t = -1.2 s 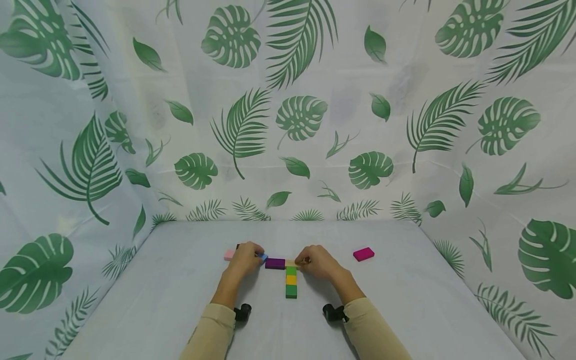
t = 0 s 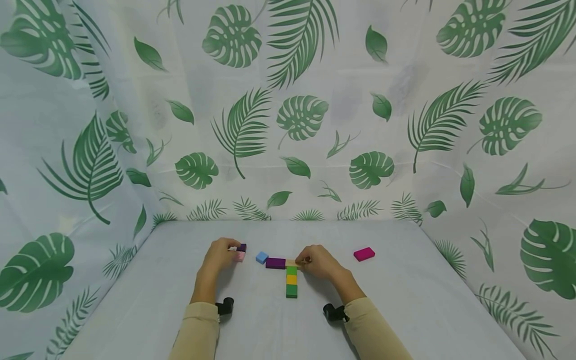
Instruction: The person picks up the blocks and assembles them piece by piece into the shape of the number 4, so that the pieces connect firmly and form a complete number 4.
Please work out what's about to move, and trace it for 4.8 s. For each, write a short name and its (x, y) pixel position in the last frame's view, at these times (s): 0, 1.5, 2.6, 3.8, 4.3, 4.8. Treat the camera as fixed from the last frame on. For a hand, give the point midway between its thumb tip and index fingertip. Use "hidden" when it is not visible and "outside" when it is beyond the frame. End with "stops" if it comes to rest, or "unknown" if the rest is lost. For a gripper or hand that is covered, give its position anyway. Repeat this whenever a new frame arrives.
light pink block: (239, 256) (242, 257) (248, 254) (257, 248) (261, 244) (266, 243)
left hand: (250, 248) (250, 255) (257, 253) (266, 248) (270, 245) (274, 243)

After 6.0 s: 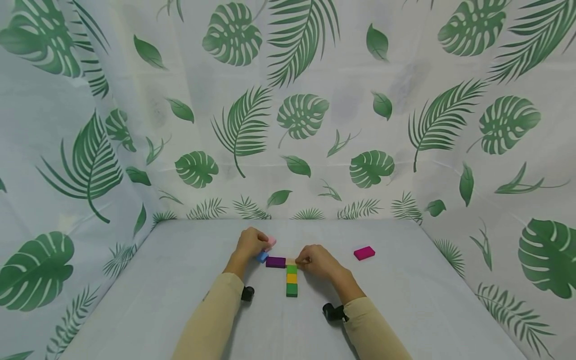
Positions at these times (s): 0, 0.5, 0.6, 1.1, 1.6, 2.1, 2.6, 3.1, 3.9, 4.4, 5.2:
left hand: (279, 242) (281, 244) (281, 244) (282, 245) (282, 245) (282, 246) (283, 246) (282, 245) (276, 236) (270, 232) (261, 235)

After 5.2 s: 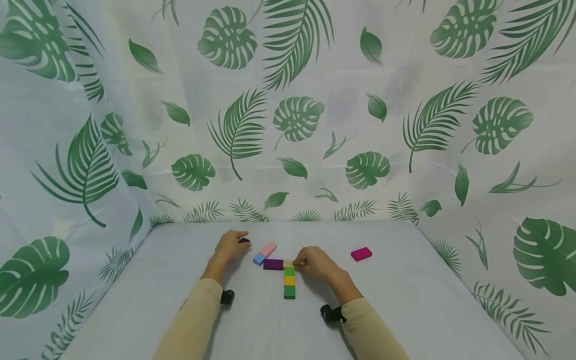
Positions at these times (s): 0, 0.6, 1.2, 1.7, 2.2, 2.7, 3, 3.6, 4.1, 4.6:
small dark purple block: (243, 241) (244, 241) (246, 242) (247, 242) (252, 241) (257, 239) (259, 239) (263, 237) (264, 236) (267, 235)
left hand: (259, 237) (258, 240) (258, 240) (259, 241) (264, 240) (269, 238) (271, 238) (275, 236) (277, 235) (279, 235)

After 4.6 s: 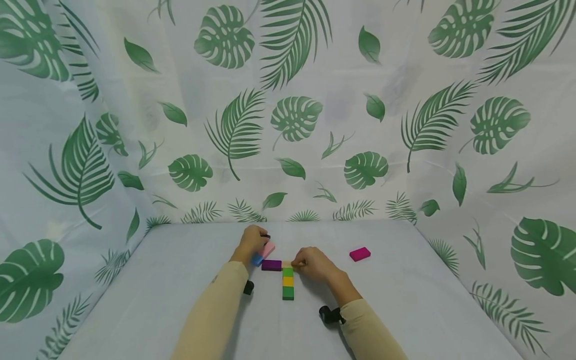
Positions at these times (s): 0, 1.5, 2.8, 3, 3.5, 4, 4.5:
small dark purple block: (265, 236) (268, 235) (274, 238) stops

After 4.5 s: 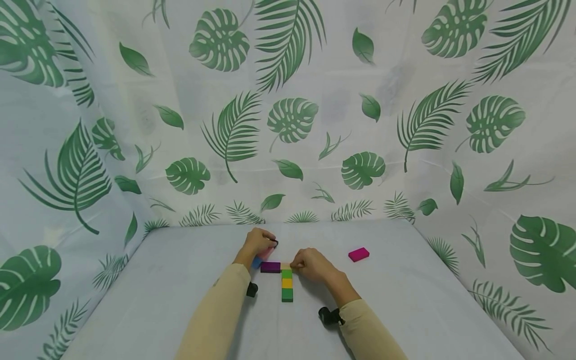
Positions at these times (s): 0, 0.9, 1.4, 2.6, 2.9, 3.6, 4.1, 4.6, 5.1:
left hand: (286, 241) (286, 241) (286, 241) (281, 245) (284, 257) (284, 264) stops
right hand: (302, 267) (301, 267) (302, 267) (302, 267) (301, 267) (301, 267) (301, 266) (302, 262) (311, 252)

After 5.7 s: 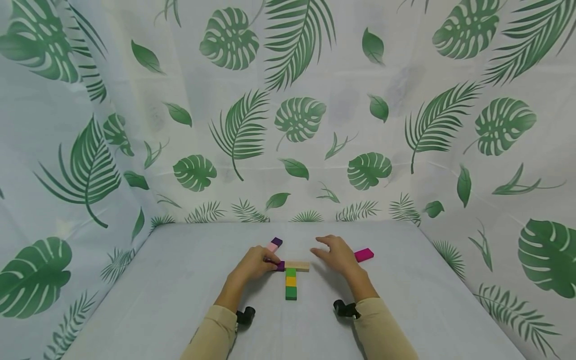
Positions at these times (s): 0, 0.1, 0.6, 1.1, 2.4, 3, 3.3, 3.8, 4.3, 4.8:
magenta block: (364, 255) (364, 255) (364, 255) (364, 255) (364, 255) (364, 255) (360, 255) (358, 256) (352, 255) (343, 254)
right hand: (323, 244) (324, 242) (333, 238) (342, 235) (360, 241) (363, 244) (364, 248) (362, 252) (355, 251) (347, 250)

